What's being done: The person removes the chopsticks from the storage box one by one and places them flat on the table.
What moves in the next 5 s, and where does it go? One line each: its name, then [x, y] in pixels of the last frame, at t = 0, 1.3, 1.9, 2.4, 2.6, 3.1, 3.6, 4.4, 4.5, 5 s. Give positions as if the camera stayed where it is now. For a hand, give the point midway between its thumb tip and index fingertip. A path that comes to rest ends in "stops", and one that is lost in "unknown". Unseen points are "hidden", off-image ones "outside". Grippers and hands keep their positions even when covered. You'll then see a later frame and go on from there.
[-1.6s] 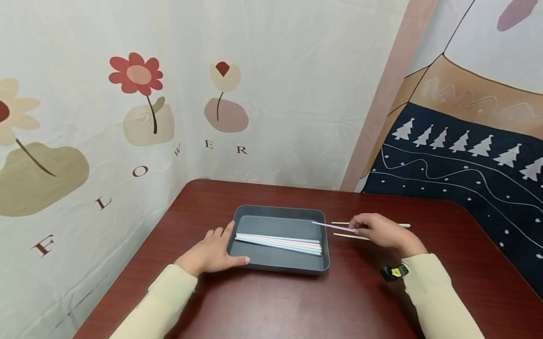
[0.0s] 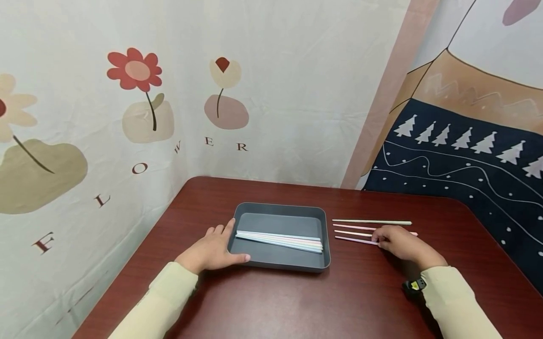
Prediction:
light blue chopstick: [279, 237] [279, 237] [279, 237] [279, 237] [279, 237] [279, 236] [280, 234] [279, 229] [279, 228] [288, 217]
right hand: [369, 244] [309, 219] [274, 230] [269, 237] [269, 237] [271, 234] [271, 234] [271, 231] [270, 229] [280, 219]

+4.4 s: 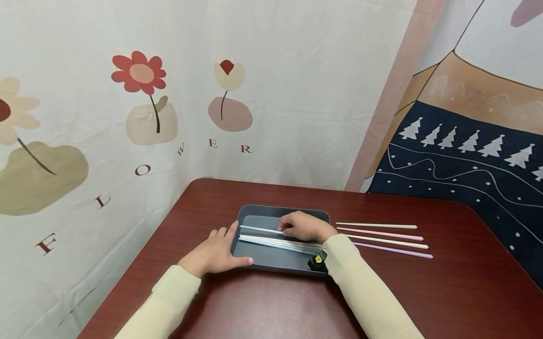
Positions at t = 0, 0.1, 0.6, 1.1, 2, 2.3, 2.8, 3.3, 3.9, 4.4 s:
light blue chopstick: [283, 233] [282, 231] [291, 220] [326, 222] [386, 250] [388, 255] stops
right hand: [274, 234] [274, 232] [284, 222] [318, 223] [379, 251] [379, 255] [380, 256] [358, 240] [290, 233] [271, 238]

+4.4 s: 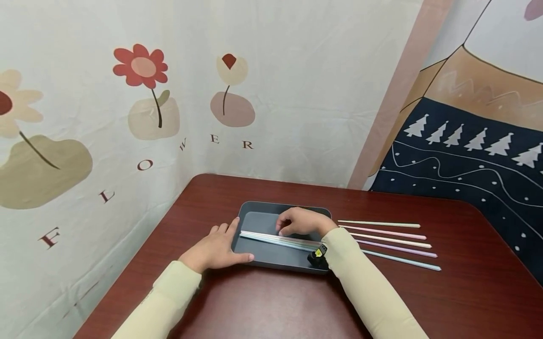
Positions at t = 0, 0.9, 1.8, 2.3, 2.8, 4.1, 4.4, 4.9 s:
pink chopstick: [283, 238] [283, 235] [282, 232] [286, 221] [310, 220] [389, 262] stops
right hand: [272, 235] [271, 235] [271, 233] [276, 222] [302, 223] [377, 263] stops

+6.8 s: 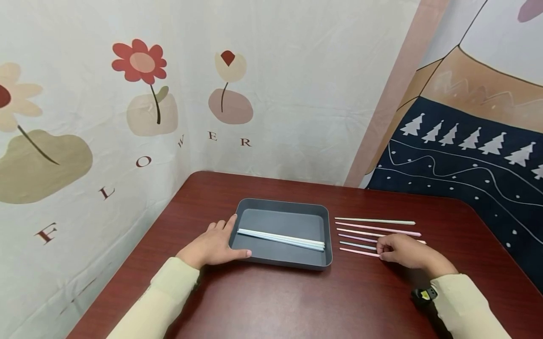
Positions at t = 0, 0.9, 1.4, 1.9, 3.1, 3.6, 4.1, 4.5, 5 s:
cream chopstick: [282, 236] [282, 236] [282, 236] [282, 236] [282, 236] [280, 234] [281, 233] [280, 228] [283, 222]
right hand: [373, 258] [373, 258] [356, 238] [307, 224] [271, 236] [271, 235] [271, 234] [272, 230] [276, 225]

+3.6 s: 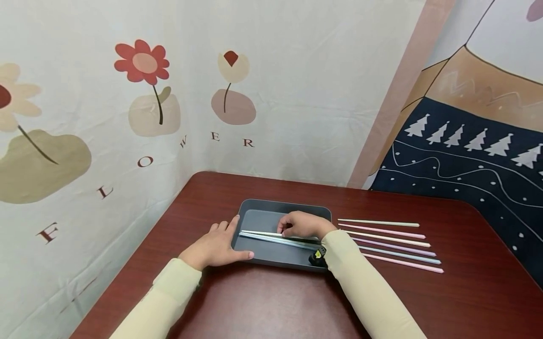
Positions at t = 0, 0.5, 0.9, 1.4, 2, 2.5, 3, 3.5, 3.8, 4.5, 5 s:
cream chopstick: [283, 235] [283, 235] [282, 230] [286, 224] [308, 227] [332, 233] [367, 243] [389, 257] [394, 264] [394, 267] [394, 269]
right hand: [274, 236] [274, 236] [274, 231] [278, 226] [300, 228] [324, 235] [358, 245] [380, 258] [384, 265] stops

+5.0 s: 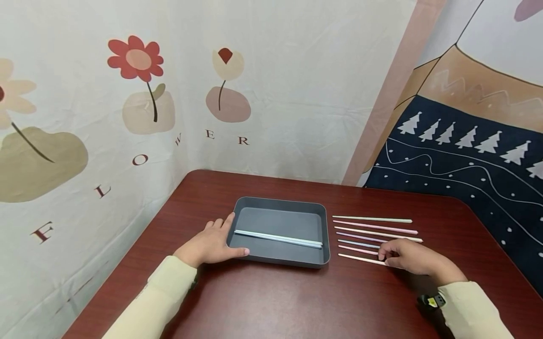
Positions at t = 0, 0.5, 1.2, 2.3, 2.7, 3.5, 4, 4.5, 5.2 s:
light green chopstick: [278, 237] [278, 237] [278, 237] [278, 237] [278, 237] [278, 234] [278, 231] [277, 229] [282, 219]
right hand: [376, 264] [375, 261] [325, 233] [271, 231] [269, 233] [268, 234] [267, 234] [267, 231] [274, 220]

